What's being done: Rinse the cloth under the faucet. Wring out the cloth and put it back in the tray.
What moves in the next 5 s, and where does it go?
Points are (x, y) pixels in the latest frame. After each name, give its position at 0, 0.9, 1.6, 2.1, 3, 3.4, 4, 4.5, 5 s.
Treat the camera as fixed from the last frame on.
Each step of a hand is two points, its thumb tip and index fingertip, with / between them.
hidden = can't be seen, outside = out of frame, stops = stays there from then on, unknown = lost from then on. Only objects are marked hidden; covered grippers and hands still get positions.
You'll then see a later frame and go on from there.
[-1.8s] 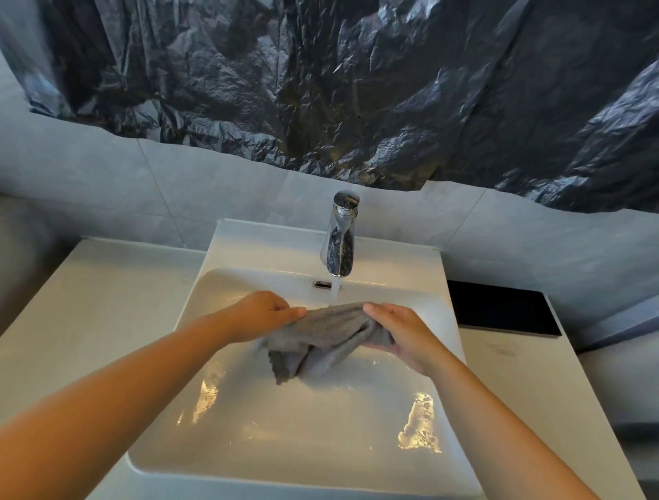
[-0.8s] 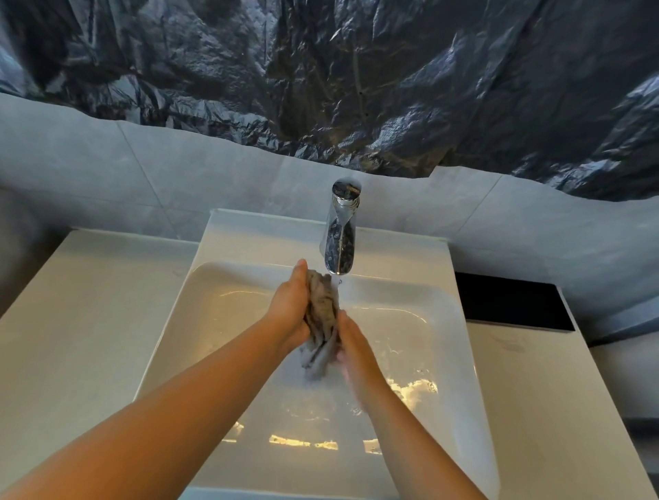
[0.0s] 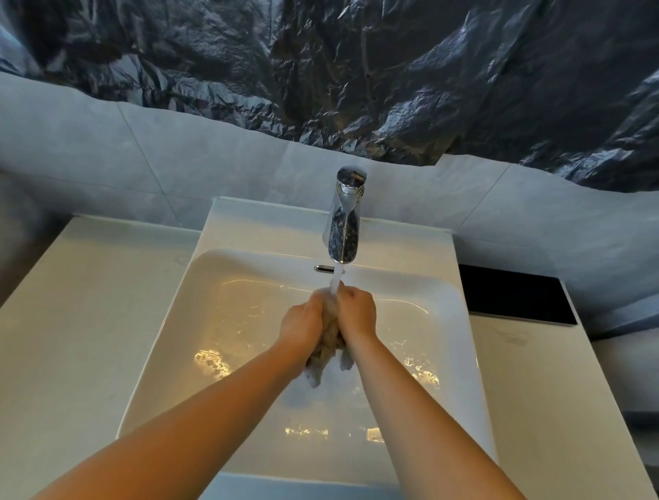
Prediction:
gray cloth: (327, 335) (323, 309) (324, 306) (330, 321) (247, 327) (246, 328) (268, 363) (316, 391) (293, 368)
chrome faucet handle: (351, 181) (351, 181) (351, 181) (351, 181) (341, 190) stops
left hand: (314, 288)/(333, 319) (301, 272)/(321, 302) (297, 267)/(314, 287) (323, 281)/(330, 313) (246, 280)/(244, 307) (240, 274)/(242, 304) (244, 300)/(241, 330) (267, 367)/(264, 362) (244, 304)/(254, 317)
right hand: (339, 279)/(332, 304) (338, 273)/(347, 267) (332, 286)/(337, 291) (338, 293)/(330, 308) (324, 215)/(346, 168) (323, 286)/(329, 251) (321, 341)/(317, 355) (305, 303)/(304, 317) (335, 337)/(334, 305)

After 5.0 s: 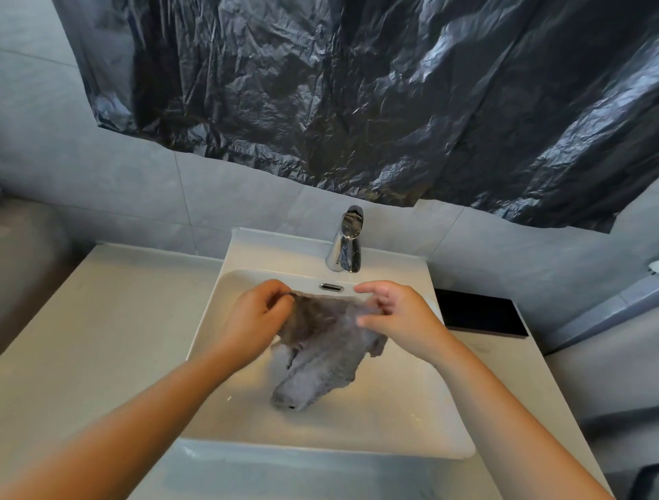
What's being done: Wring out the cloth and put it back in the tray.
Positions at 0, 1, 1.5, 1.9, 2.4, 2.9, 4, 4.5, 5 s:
gray cloth: (324, 342) (322, 316) (339, 330) (321, 340) (332, 333) (313, 299) (347, 289) (313, 313) (340, 322)
left hand: (289, 296)/(296, 305) (289, 256)/(297, 260) (307, 268)/(313, 269) (306, 277)/(309, 275) (331, 286)/(335, 289) (305, 246)/(304, 252) (303, 238)/(309, 239) (324, 245)/(326, 243) (340, 271)/(346, 255)
right hand: (354, 319)/(352, 296) (387, 319)/(373, 306) (354, 278)/(373, 292) (352, 307)/(350, 307) (345, 292)/(342, 291) (357, 294)/(355, 303) (382, 260)/(386, 247) (358, 286)/(354, 280) (348, 271)/(356, 271)

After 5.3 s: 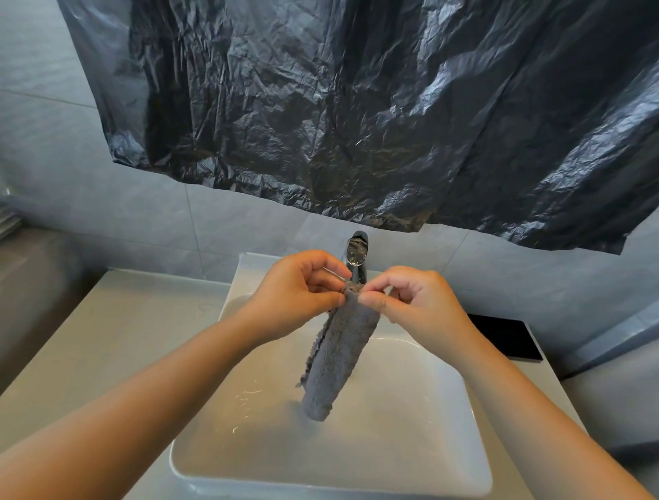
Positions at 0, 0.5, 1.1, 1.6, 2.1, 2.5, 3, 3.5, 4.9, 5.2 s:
gray cloth: (338, 350) (334, 337) (332, 304) (353, 306) (349, 289) (347, 319) (359, 334) (365, 339) (365, 353) (372, 360)
left hand: (340, 300)/(348, 280) (328, 295)/(339, 279) (277, 256)/(271, 243) (320, 321)/(327, 308) (366, 342)/(342, 279) (358, 344)/(367, 330) (367, 365)/(357, 365) (368, 364)/(358, 341) (349, 361)/(346, 358) (354, 362)/(350, 352)
right hand: (358, 298)/(361, 297) (363, 305)/(375, 291) (346, 307)/(346, 308) (352, 254)/(385, 227) (364, 230)/(361, 218) (378, 270)/(375, 281) (380, 288)/(374, 319) (368, 300)/(370, 318) (372, 336)/(371, 362) (373, 357)/(384, 366)

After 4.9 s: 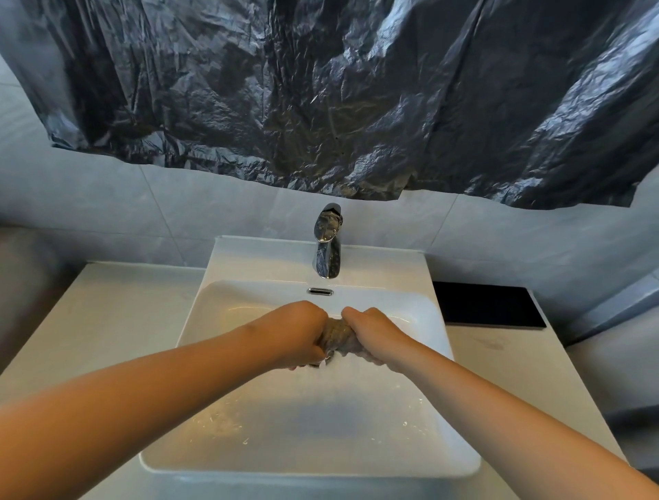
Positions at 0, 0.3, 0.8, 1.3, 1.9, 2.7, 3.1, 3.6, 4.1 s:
gray cloth: (338, 336) (345, 343) (344, 322) (332, 347) (342, 332) (341, 327) (344, 332) (362, 342) (398, 394)
left hand: (319, 346)/(317, 343) (326, 346)/(322, 335) (345, 354)/(334, 362) (322, 367)/(312, 358) (333, 330)/(332, 309) (347, 355)/(338, 371) (338, 354)/(328, 347) (362, 360)/(346, 345) (393, 390)/(386, 395)
right hand: (345, 317)/(345, 345) (347, 339)/(356, 349) (377, 309)/(360, 289) (339, 301)/(346, 343) (350, 338)/(347, 343) (363, 292)/(350, 308) (355, 298)/(362, 337) (374, 317)/(372, 346) (440, 413)/(443, 371)

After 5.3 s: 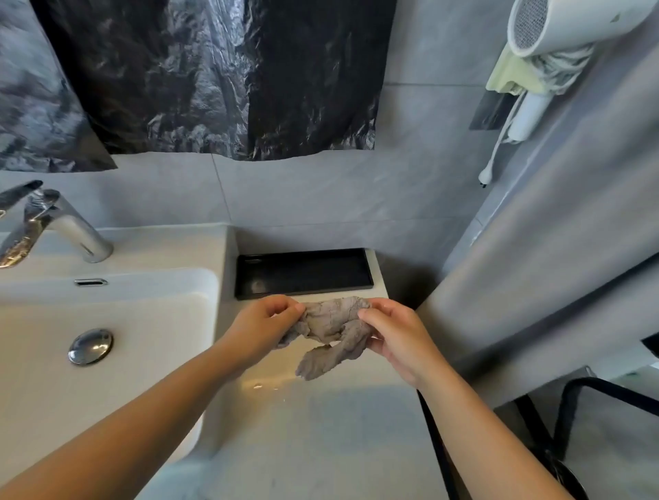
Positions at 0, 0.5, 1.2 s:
gray cloth: (332, 330) (330, 295) (332, 272)
left hand: (303, 304)/(307, 323) (321, 298)/(330, 304) (321, 259)/(316, 271)
right hand: (360, 311)/(350, 313) (326, 248)/(334, 275) (343, 260)/(344, 263)

